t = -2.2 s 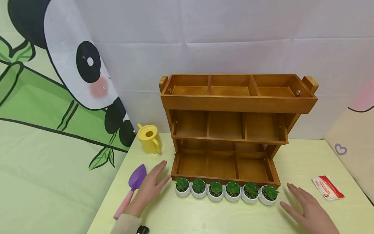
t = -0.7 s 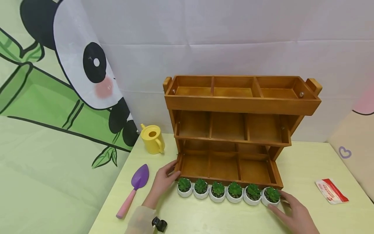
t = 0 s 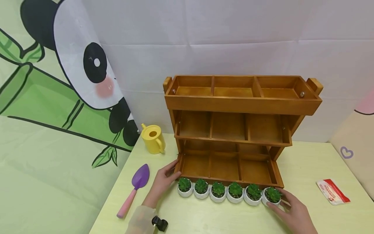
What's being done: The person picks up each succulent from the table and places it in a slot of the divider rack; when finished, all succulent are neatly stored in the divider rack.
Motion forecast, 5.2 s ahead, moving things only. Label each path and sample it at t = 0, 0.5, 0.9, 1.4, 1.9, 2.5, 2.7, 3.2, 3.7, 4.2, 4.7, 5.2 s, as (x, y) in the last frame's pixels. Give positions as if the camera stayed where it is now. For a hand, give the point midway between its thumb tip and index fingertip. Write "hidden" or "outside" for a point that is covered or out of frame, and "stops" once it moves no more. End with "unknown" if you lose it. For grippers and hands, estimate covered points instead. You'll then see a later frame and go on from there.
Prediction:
green succulent in white pot: (272, 197) (271, 197) (272, 197) (271, 197) (271, 197) (272, 197) (272, 196) (273, 195) (274, 191) (267, 179) (262, 171) (260, 167)
right hand: (264, 194) (265, 194) (265, 195) (266, 195) (266, 195) (267, 195) (267, 194) (268, 194) (269, 189) (262, 179) (257, 170) (256, 167)

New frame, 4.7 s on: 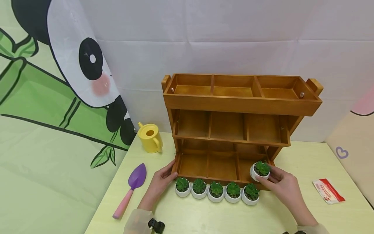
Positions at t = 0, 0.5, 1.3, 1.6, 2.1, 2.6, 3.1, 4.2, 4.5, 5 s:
green succulent in white pot: (260, 171) (258, 167) (252, 166) (252, 166) (252, 166) stops
right hand: (255, 170) (254, 167) (247, 166) (245, 166) (246, 167) (248, 169) (249, 168) (255, 170) (256, 172) (260, 181)

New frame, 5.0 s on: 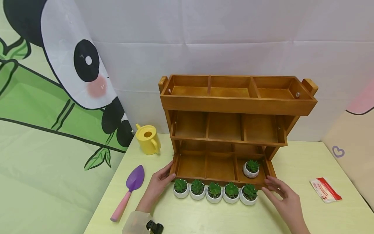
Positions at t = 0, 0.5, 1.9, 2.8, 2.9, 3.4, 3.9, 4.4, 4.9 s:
right hand: (258, 182) (254, 189) (244, 193) (242, 193) (243, 193) (243, 193) (243, 193) (245, 194) (248, 194)

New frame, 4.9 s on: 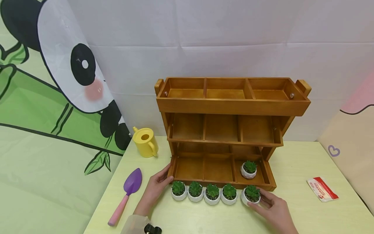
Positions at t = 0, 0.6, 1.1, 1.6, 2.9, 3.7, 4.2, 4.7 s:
green succulent in white pot: (251, 196) (253, 189) (249, 178) (239, 169) (221, 164) (216, 164) stops
right hand: (246, 194) (249, 188) (245, 177) (235, 168) (216, 165) (210, 164) stops

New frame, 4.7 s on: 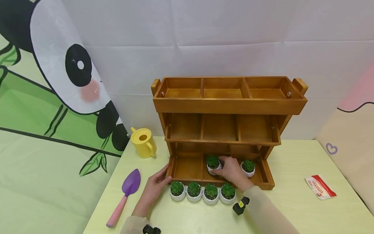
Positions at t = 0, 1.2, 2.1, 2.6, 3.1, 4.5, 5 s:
right hand: (208, 165) (211, 166) (215, 166) (218, 169) (221, 174) (226, 191) (223, 192)

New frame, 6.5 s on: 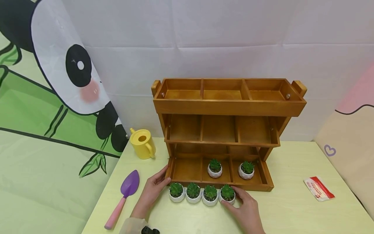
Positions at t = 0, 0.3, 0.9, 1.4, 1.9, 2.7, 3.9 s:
green succulent in white pot: (227, 195) (227, 195) (228, 195) (228, 196) (228, 196) (228, 193) (220, 176)
right hand: (220, 192) (221, 192) (221, 193) (221, 193) (221, 193) (221, 191) (215, 175)

